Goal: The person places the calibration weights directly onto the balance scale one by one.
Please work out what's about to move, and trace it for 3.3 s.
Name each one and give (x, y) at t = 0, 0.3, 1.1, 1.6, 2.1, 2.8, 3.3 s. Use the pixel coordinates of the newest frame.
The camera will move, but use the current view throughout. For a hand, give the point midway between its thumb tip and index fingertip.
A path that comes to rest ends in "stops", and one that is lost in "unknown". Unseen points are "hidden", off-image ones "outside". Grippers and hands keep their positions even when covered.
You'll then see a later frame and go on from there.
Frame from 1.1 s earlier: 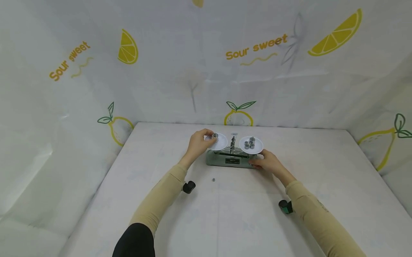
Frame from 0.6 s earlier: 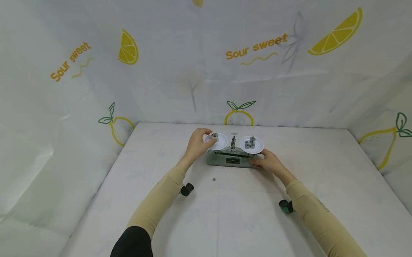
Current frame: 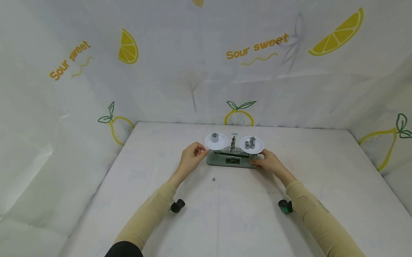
tiny silver calibration weight: (214, 179) (214, 179) (214, 179) (214, 179) (208, 169) (211, 144) (216, 143)
left hand: (211, 152) (214, 164) (219, 179) (219, 179) (213, 168) (215, 144) (221, 143)

